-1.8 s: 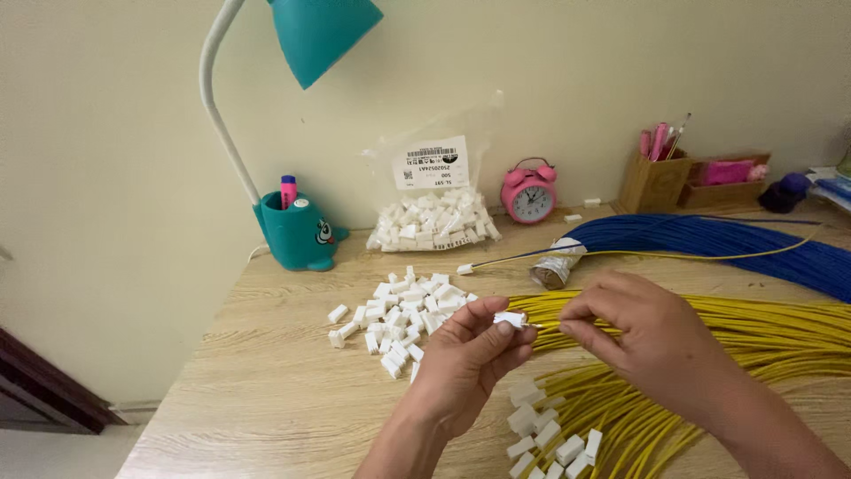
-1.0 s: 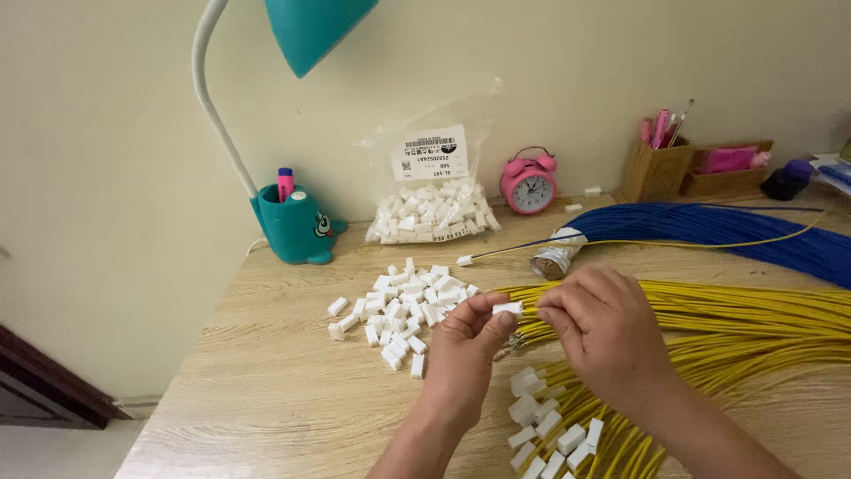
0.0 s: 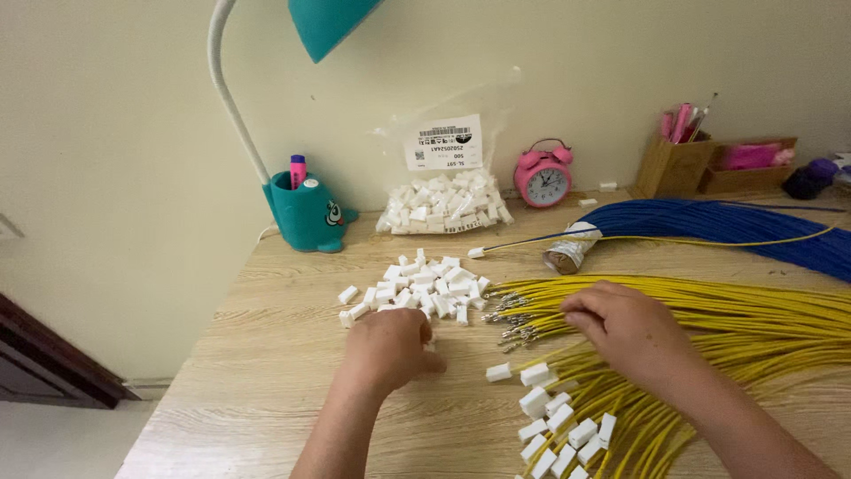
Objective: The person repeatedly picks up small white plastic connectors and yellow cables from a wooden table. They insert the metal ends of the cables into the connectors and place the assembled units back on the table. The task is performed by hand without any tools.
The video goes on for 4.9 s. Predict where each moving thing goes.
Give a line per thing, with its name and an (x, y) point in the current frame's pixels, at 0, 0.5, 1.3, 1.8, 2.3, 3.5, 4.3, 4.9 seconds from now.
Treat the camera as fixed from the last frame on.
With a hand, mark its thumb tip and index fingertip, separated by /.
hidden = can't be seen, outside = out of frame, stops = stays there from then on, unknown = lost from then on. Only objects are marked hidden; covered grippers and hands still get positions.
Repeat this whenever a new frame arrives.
white plastic connector: hidden hidden (520, 279) (511, 274) (514, 270) (538, 283) (538, 286) (544, 288)
yellow cable with metal tip: hidden hidden (593, 265) (562, 262) (571, 262) (578, 280) (576, 282) (567, 287)
left hand: (437, 368)/(423, 344) (414, 349)/(419, 341) (512, 265)/(507, 273) (505, 273)/(505, 268) (511, 270)/(511, 254) (531, 285)/(532, 273) (530, 289)/(533, 278) (539, 290)/(537, 279)
right hand: (569, 316)/(566, 309) (564, 334)/(564, 327) (607, 272)/(594, 265) (576, 263)/(571, 267) (586, 263)/(577, 263) (595, 277)/(590, 279) (593, 278)/(586, 278) (581, 286)/(575, 283)

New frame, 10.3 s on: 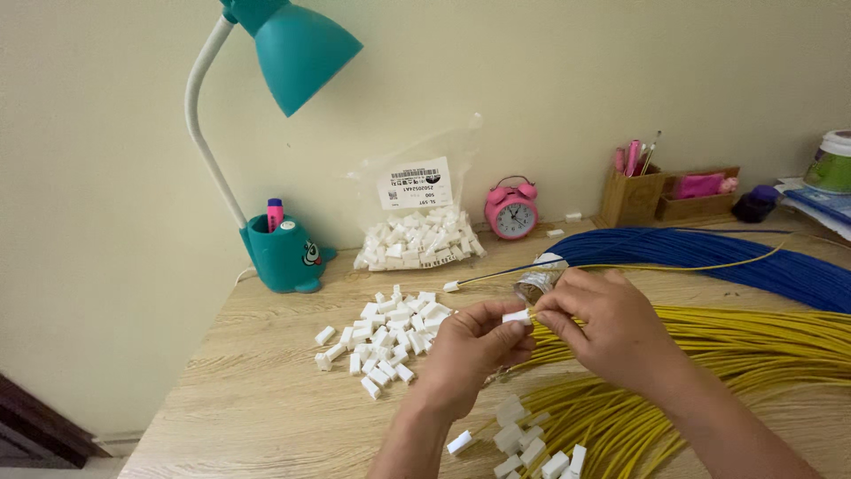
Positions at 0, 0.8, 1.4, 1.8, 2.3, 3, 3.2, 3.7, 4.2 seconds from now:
white plastic connector: (516, 317) (523, 350) outside hidden hidden hidden hidden hidden hidden
yellow cable with metal tip: (535, 314) (543, 344) outside hidden hidden hidden hidden hidden hidden
bundle of yellow cables with white connectors: (606, 426) (606, 426) (604, 449) (649, 474) (649, 461) stops
left hand: (520, 326)/(522, 310) (451, 323)/(461, 295) (407, 391)/(405, 378) (403, 396)/(400, 389) (393, 387)/(395, 381) (409, 373)/(415, 363) (466, 328)/(471, 318) (476, 309)/(492, 303) (479, 309)/(495, 316)
right hand: (540, 315)/(542, 316) (545, 345)/(543, 350) (541, 389)/(560, 406) (574, 418)/(580, 432) (546, 349)/(543, 351) (550, 312)/(545, 307) (544, 306)/(537, 310) (564, 300)/(548, 299) (555, 312)/(547, 311)

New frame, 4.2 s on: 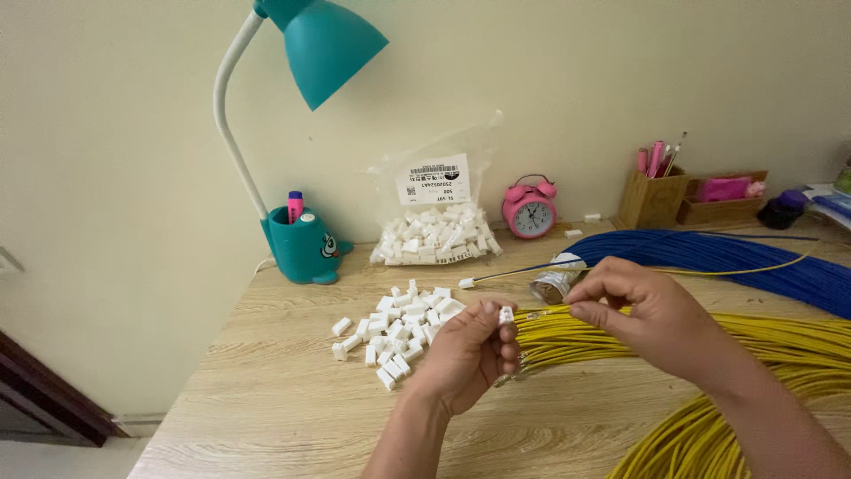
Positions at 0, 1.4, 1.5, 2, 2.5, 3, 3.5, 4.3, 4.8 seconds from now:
white plastic connector: (507, 315) (518, 322) (520, 320) (520, 319) (517, 320) (519, 319) (523, 478) stops
yellow cable with metal tip: (557, 310) (540, 321) (537, 320) (545, 318) (541, 319) (540, 321) (563, 439) stops
left hand: (497, 303)/(513, 311) (513, 308)/(514, 315) (511, 309)/(521, 313) (527, 326)/(532, 317) (521, 327)/(528, 316) (528, 329)/(534, 313) (436, 344)/(442, 336) (448, 343)/(448, 343) (474, 306)/(483, 287)
right hand: (575, 309)/(566, 307) (545, 325)/(550, 325) (543, 325)/(546, 319) (549, 319)/(552, 319) (546, 323)/(553, 322) (543, 321)/(548, 324) (546, 385)/(536, 391) (546, 345)/(548, 342) (554, 327)/(555, 325)

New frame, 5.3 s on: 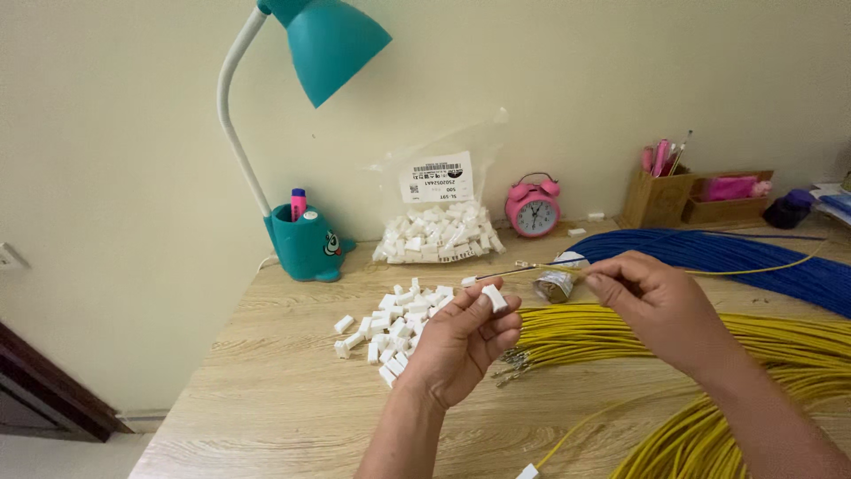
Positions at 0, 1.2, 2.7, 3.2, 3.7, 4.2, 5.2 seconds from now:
white plastic connector: (493, 298) (510, 310) (529, 315) (527, 312) (530, 313) (537, 314) (505, 415)
yellow cable with metal tip: (565, 270) (553, 310) (540, 316) (539, 313) (538, 314) (542, 318) (525, 413)
left hand: (489, 298)/(498, 284) (501, 293)/(499, 306) (525, 297)/(516, 312) (520, 298)/(515, 308) (523, 298)/(520, 308) (530, 303)/(525, 314) (418, 322)/(422, 308)
right hand: (591, 281)/(583, 281) (566, 311)/(556, 311) (549, 313)/(555, 312) (548, 308)/(553, 309) (546, 308)/(555, 313) (546, 320)/(553, 318) (535, 414)/(535, 421)

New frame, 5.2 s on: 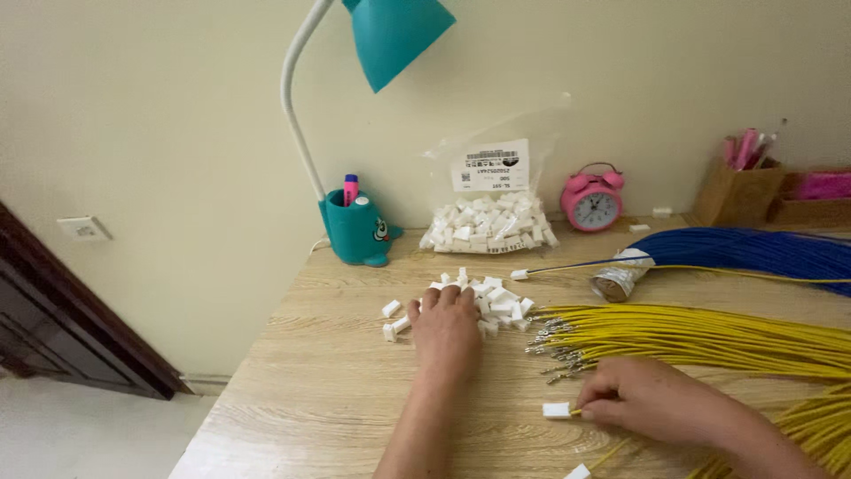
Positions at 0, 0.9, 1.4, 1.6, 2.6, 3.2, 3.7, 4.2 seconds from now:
white plastic connector: (556, 411) (563, 456) stops
white plastic connector: hidden hidden (538, 276) (545, 292) (546, 288) (544, 284) (558, 287) (569, 296)
yellow cable with metal tip: (577, 411) (603, 443) stops
yellow cable with metal tip: hidden hidden hidden hidden hidden (598, 322) (617, 296) (620, 304)
left hand: (467, 310)/(471, 296) (466, 274)/(472, 273) (543, 294)/(539, 264) (552, 309)/(551, 281) (556, 303)/(551, 274) (535, 284)/(545, 271) (546, 287)/(558, 281) (567, 305)/(572, 285)
right hand: (587, 414)/(586, 421) (606, 447)/(601, 442) (607, 423)/(600, 417) (618, 384)/(604, 378) (606, 341)/(607, 340) (606, 328)/(607, 324) (639, 299)/(623, 293) (639, 308)/(630, 309)

